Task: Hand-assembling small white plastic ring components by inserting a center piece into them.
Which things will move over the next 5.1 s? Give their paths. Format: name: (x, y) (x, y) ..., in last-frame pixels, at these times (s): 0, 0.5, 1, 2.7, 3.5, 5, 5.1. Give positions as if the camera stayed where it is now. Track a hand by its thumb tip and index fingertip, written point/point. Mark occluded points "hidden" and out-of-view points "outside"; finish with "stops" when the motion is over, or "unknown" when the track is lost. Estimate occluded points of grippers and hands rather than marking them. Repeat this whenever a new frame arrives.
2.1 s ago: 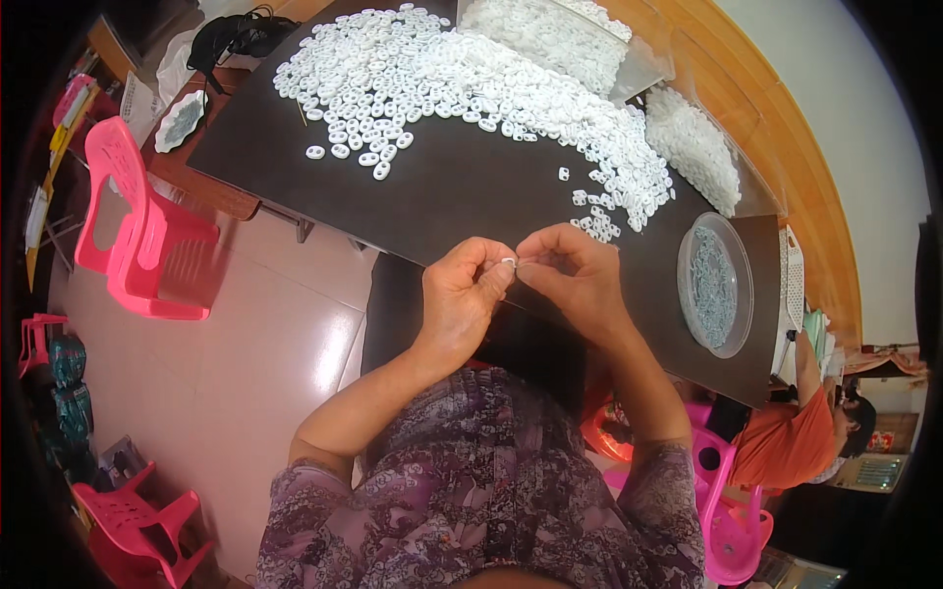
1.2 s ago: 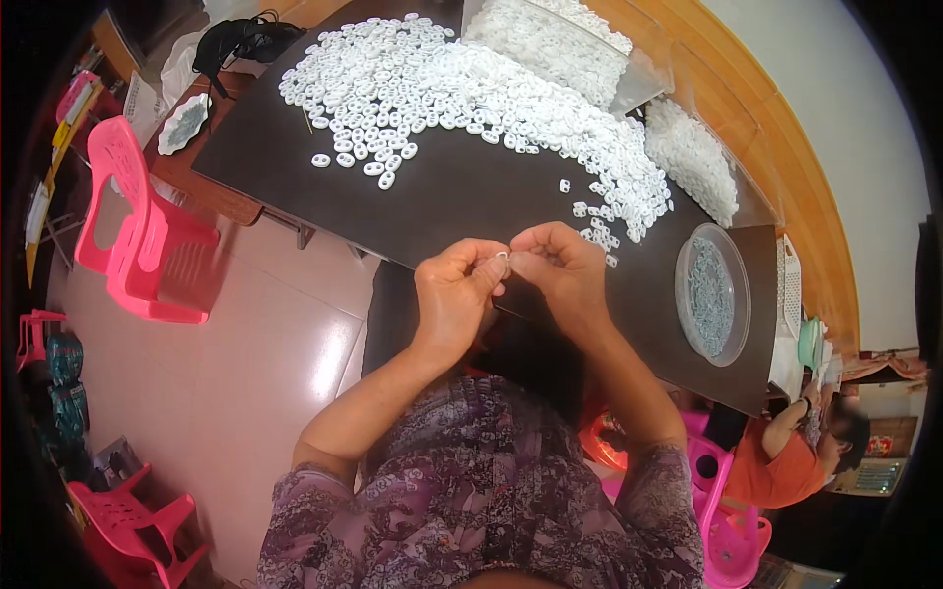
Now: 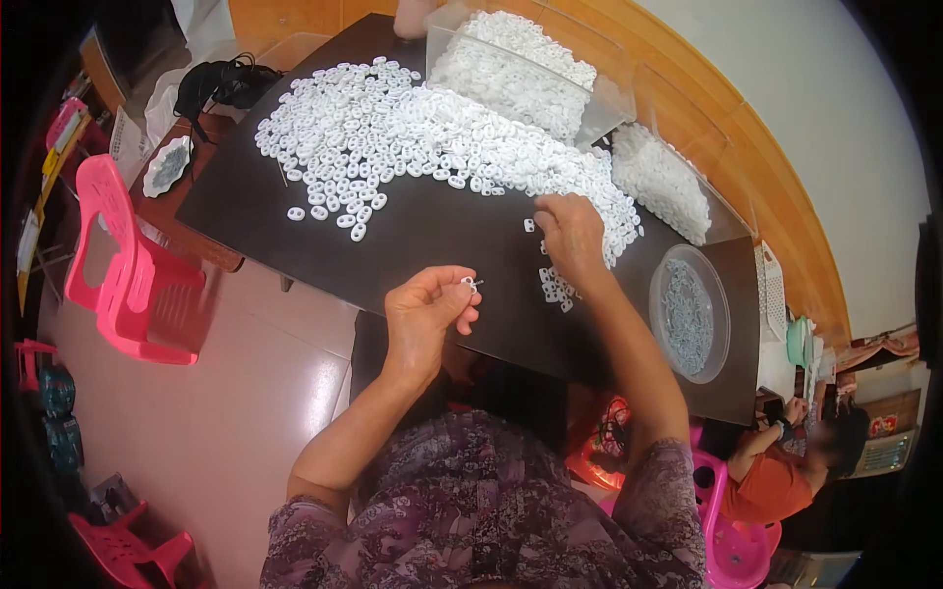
white oval two-hole plastic ring: hidden hidden (475, 208) (471, 268) (465, 277) (469, 288) (468, 290)
right hand: (538, 214)/(538, 205) (478, 192)/(478, 186) (473, 215)/(478, 204) (484, 266)/(483, 258) (480, 278)/(474, 273) (472, 306)/(477, 282) (466, 309)/(476, 282)

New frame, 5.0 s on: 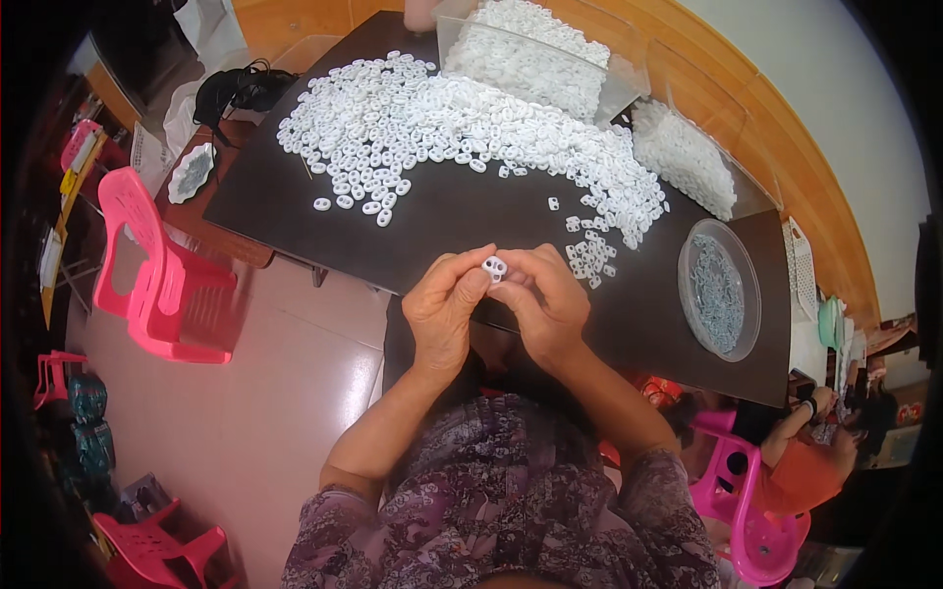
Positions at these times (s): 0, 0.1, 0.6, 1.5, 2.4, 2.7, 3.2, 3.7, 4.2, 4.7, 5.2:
small white plastic center piece: (495, 275) (494, 277) (484, 277) (484, 281) (485, 295) (478, 293) (485, 279) hidden hidden hidden hidden
white oval two-hole plastic ring: (494, 265) (492, 267) (482, 267) (483, 274) (485, 291) (478, 290) (485, 274) hidden hidden hidden hidden
left hand: (485, 270)/(488, 248) (481, 271)/(484, 250) (466, 273)/(471, 254) (468, 275)/(476, 268) (471, 299)/(472, 278) (469, 293)/(468, 276) (469, 274)/(476, 255) (485, 261)/(490, 246) (485, 214)/(488, 207) (486, 200)/(483, 191) (510, 203)/(518, 223)
right hand: (498, 283)/(501, 258) (492, 286)/(500, 258) (476, 288)/(492, 259) (479, 285)/(493, 263) (480, 298)/(493, 278) (473, 295)/(487, 280) (486, 280)/(498, 263) (679, 154)/(680, 144) (586, 175)/(583, 168) (522, 179)/(516, 176) (520, 206)/(520, 202)

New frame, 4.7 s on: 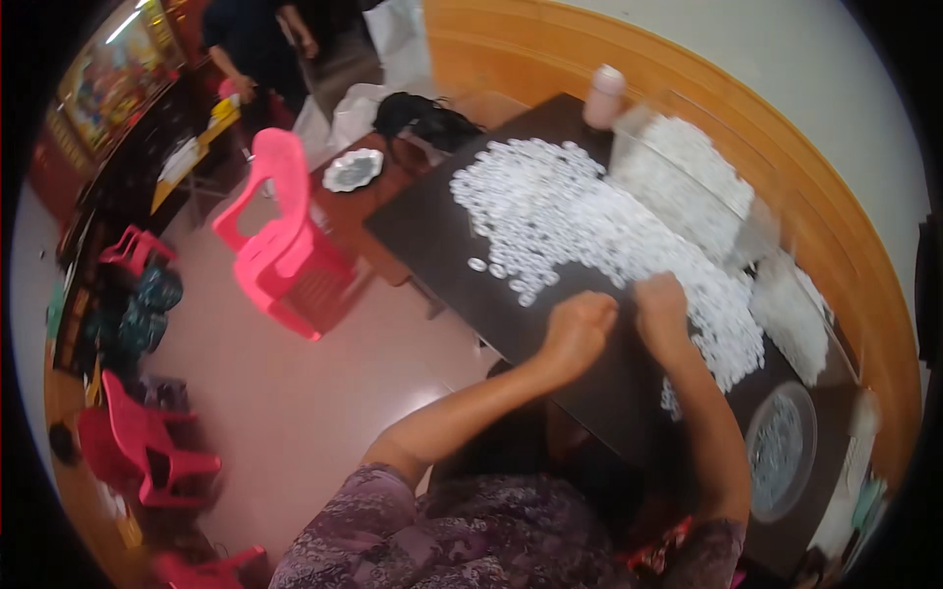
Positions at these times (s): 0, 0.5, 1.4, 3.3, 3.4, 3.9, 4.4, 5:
small white plastic center piece: hidden hidden (607, 332) (589, 347) (582, 348) (590, 357) (613, 372) (654, 379)
left hand: (612, 312)/(612, 304) (631, 323)/(632, 342) (602, 324)/(604, 336) (590, 343)/(590, 344) (580, 341)/(582, 339) (589, 349)/(589, 348) (613, 365)/(610, 365) (652, 372)/(654, 370)
right hand: (646, 301)/(642, 297) (639, 329)/(640, 326) (617, 343)/(614, 335) (696, 363)/(699, 360) (717, 371)/(720, 369) (762, 444)/(764, 440) (760, 431)/(761, 432) (738, 415)/(735, 415)

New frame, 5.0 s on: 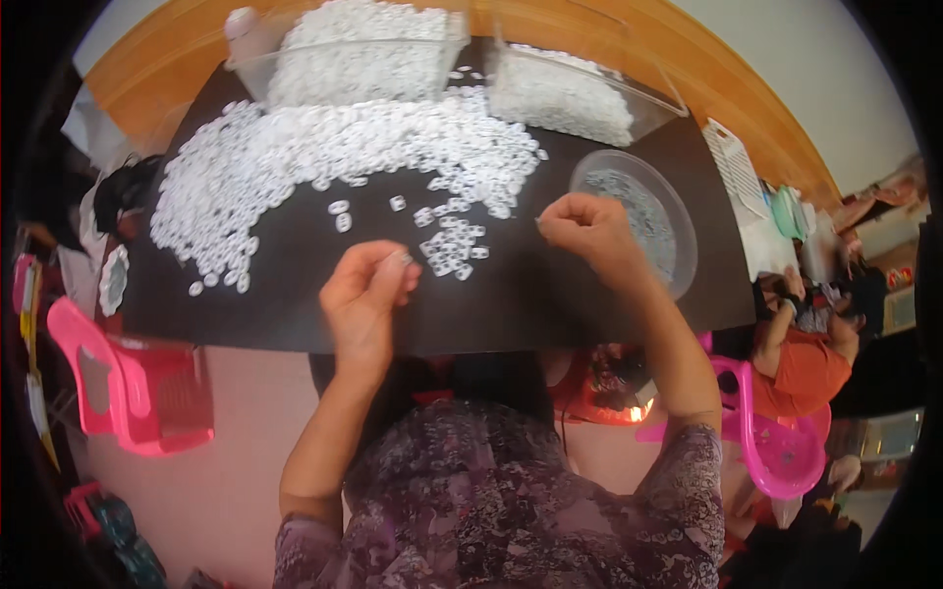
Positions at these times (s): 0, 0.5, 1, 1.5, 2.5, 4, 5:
small white plastic center piece: (407, 259) (375, 232) (353, 226) (355, 234) (352, 268) (343, 276) (343, 277)
tiny metal spring: (538, 219) (385, 237) (403, 219) (392, 231) (361, 266) (350, 277) (350, 277)
left hand: (397, 255)/(400, 251) (374, 236)/(368, 234) (353, 232)/(349, 234) (353, 236)/(356, 241) (347, 267)/(356, 263) (340, 279)/(343, 280) (339, 282)/(342, 283)
right hand: (547, 227)/(545, 229) (390, 250)/(397, 257) (408, 222)/(414, 218) (380, 261)/(376, 248) (375, 267)/(368, 259) (359, 275)/(355, 268) (359, 279)/(356, 272)

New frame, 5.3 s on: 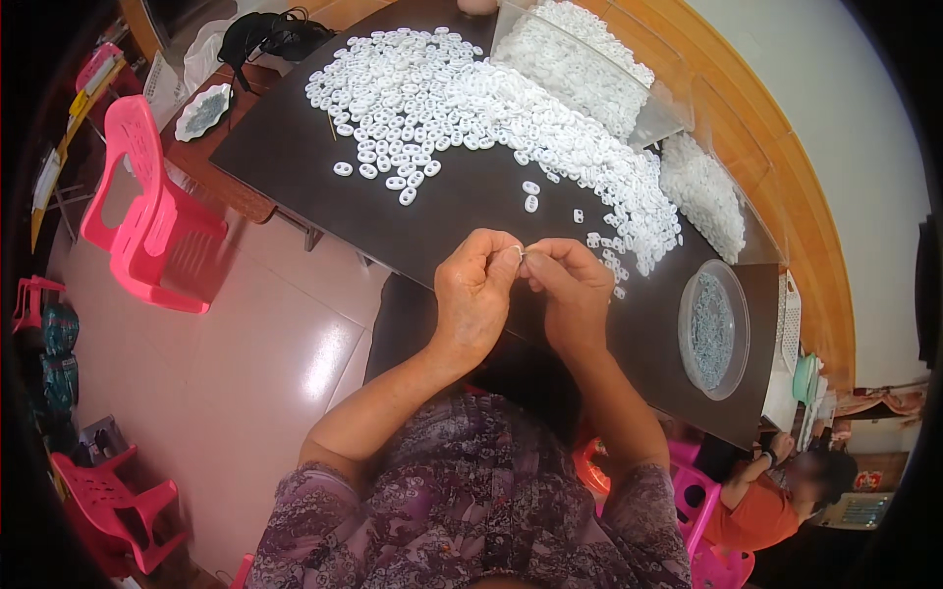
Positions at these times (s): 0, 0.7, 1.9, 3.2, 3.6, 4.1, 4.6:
small white plastic center piece: (519, 250) (510, 250) (505, 249) (504, 249) (504, 254) stops
tiny metal spring: (525, 253) (516, 252) (512, 254) stops
left hand: (515, 249)/(516, 251) (507, 249)/(507, 251) (503, 249)/(506, 252) (499, 250)/(499, 252) stops
right hand: (534, 259)/(532, 252) (524, 259)/(522, 252) (525, 260)/(522, 253) (516, 261)/(514, 253) (517, 262)/(513, 265) (512, 259)/(506, 257) (512, 259)/(509, 269)

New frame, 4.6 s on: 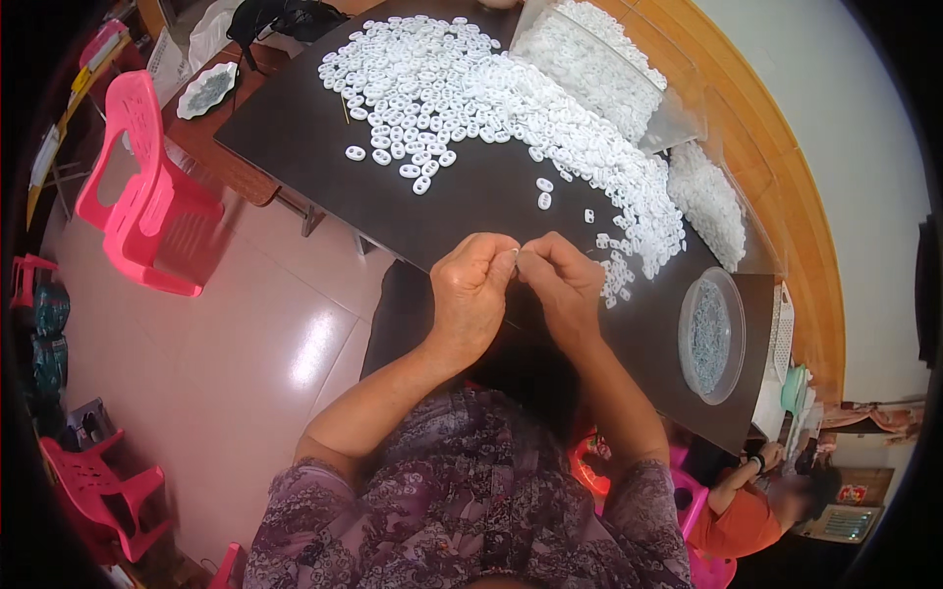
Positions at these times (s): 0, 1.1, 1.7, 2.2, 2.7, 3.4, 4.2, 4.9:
white oval two-hole plastic ring: (544, 200) (544, 200) (546, 199) (543, 237) (539, 242) (533, 242) (525, 249) (528, 248)
left hand: (512, 251)/(515, 251) (503, 244)/(509, 246) (501, 235)/(508, 234) (513, 245)/(518, 230) (520, 252)/(522, 239) (515, 260)/(519, 244) (521, 259)/(524, 234) (516, 254)/(524, 233)
right hand: (525, 256)/(522, 265) (531, 245)/(524, 249) (547, 199)/(559, 200) (550, 236)/(545, 222) (547, 242)/(543, 228) (542, 245)/(539, 232) (538, 255)/(530, 240) (527, 273)/(535, 239)

